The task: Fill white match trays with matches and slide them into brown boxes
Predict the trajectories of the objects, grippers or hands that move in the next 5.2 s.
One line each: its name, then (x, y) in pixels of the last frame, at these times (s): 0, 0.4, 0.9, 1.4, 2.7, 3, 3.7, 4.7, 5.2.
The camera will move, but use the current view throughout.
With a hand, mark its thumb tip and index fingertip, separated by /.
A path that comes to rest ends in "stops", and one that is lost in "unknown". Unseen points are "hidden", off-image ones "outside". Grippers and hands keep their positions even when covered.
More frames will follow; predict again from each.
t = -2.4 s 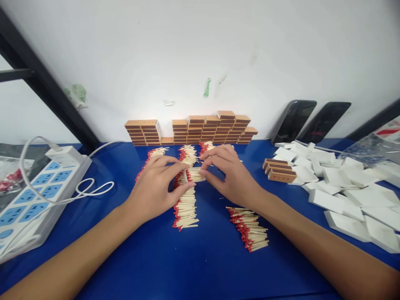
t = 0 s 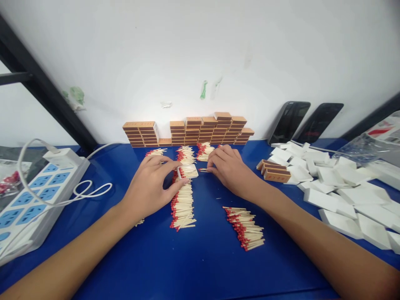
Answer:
white match tray: (188, 172) (188, 172) (188, 172) (195, 178) (192, 174) (188, 170) (189, 170) (188, 172) (189, 174)
small bunch of red-tipped matches: (204, 170) (204, 173) (205, 170) (195, 173) hidden hidden hidden hidden hidden
left hand: (187, 180)/(183, 167) (188, 179)/(183, 167) (187, 180)/(182, 166) (193, 185)/(191, 171) (190, 182)/(186, 168) stops
right hand: (206, 168)/(210, 169) (205, 172)/(208, 171) (208, 168)/(211, 169) (196, 172)/(198, 174) (208, 162)/(206, 164) (210, 163)/(206, 162) (209, 162)/(204, 161) (208, 166)/(211, 168) (206, 167)/(208, 170)

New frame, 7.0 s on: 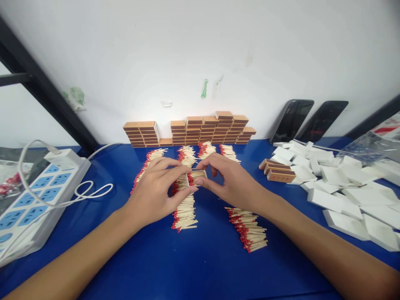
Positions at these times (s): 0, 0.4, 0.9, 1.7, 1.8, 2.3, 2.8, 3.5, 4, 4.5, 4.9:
brown matchbox sleeve: (281, 176) (280, 176) (272, 167) (215, 171) (215, 172) (199, 190) (197, 175) (227, 143) (249, 154) stops
left hand: (194, 187)/(193, 171) (191, 185)/(189, 168) (189, 182)/(187, 167) (193, 185)/(190, 168) (194, 185)/(190, 169) (204, 208)/(198, 174) (195, 188)/(191, 170) (189, 182)/(188, 161) (187, 180)/(189, 163) stops
right hand: (195, 181)/(197, 173) (266, 165)/(282, 161) (270, 165)/(274, 164) (214, 156)/(214, 165) (212, 157)/(213, 165) (199, 178)/(186, 174) (201, 183)/(195, 159) (232, 153)/(231, 142) (245, 152)/(248, 150) (271, 174)/(268, 161) (294, 163)/(298, 167)

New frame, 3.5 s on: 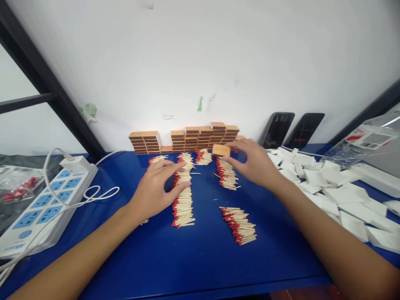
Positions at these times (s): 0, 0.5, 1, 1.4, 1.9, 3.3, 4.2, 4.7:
brown matchbox sleeve: (221, 150) (242, 160) stops
white match tray: hidden hidden hidden hidden (276, 174) (201, 175) (185, 169) (188, 174)
left hand: (188, 184)/(187, 166) (187, 182)/(188, 167) (187, 182)/(188, 168) (187, 182)/(189, 170) (186, 182)/(188, 171) (196, 194)/(196, 172) (182, 177)/(180, 165) (186, 182)/(184, 168)
right hand: (225, 159)/(225, 149) (238, 158)/(241, 156) (261, 177)/(259, 166) (281, 168)/(285, 171) (278, 167)/(282, 165) (210, 173)/(215, 175) (206, 165)/(208, 165) (212, 169)/(214, 173)

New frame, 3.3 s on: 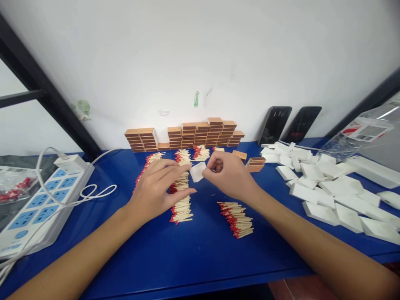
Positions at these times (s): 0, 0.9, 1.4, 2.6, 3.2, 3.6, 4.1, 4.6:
white match tray: (198, 172) (183, 166) (186, 170) (188, 172) (189, 170) (184, 166) (184, 166) (185, 169)
small bunch of red-tipped matches: hidden (202, 161) (205, 167) (197, 169) (195, 165) hidden hidden hidden
left hand: (193, 190)/(193, 168) (179, 174)/(177, 162) (183, 178)/(181, 165) (184, 180)/(183, 167) (185, 179)/(183, 166) (181, 174)/(178, 162) (181, 174)/(178, 162) (182, 177)/(180, 165)
right hand: (207, 169)/(212, 171) (203, 161)/(206, 161) (210, 165)/(212, 169) (202, 166)/(205, 170) (202, 164)/(202, 168) (203, 165)/(205, 167) stops

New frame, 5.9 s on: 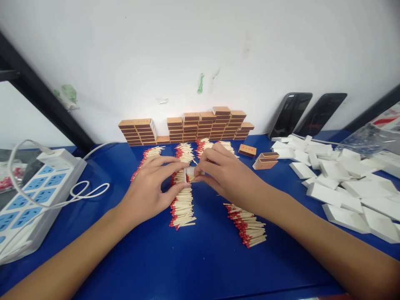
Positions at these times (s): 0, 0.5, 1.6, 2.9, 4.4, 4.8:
white match tray: (193, 175) (195, 173) (195, 174) (196, 174) (184, 158) (184, 159)
small bunch of red-tipped matches: (193, 178) (196, 163) hidden hidden hidden hidden
left hand: (187, 183)/(189, 166) (187, 181)/(189, 165) (186, 180)/(190, 164) (187, 181)/(191, 164) (177, 168)/(176, 155) (177, 168)/(177, 156)
right hand: (197, 174)/(197, 177) (205, 162)/(206, 167) (212, 154)/(207, 161) (212, 155)/(211, 161) (207, 160)/(209, 165) (208, 161)/(211, 165)

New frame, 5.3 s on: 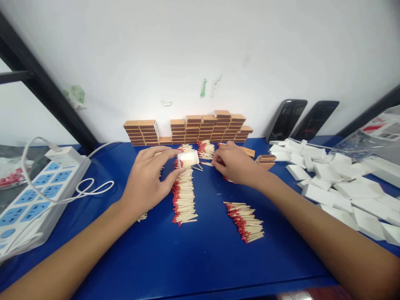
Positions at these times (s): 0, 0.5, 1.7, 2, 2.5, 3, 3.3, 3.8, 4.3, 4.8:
white match tray: (188, 158) (189, 159) (189, 161) (191, 164) (192, 169) (188, 162) stops
small bunch of red-tipped matches: (207, 164) (206, 165) (207, 161) (200, 159) (192, 166) hidden hidden hidden hidden hidden
left hand: (182, 167)/(181, 154) (182, 167)/(181, 155) (181, 169)/(181, 156) (185, 172)/(183, 158) (188, 175)/(187, 162) (182, 170)/(181, 158) (182, 169)/(180, 158) (183, 171)/(181, 158) stops
right hand: (216, 160)/(218, 167) (210, 159)/(213, 165) (210, 159)/(215, 163) (205, 159)/(209, 162) (194, 163)/(200, 164) (214, 151)/(214, 155) (207, 159)/(209, 162) (211, 159)/(213, 165) (209, 157)/(207, 160) (206, 162)/(211, 164)

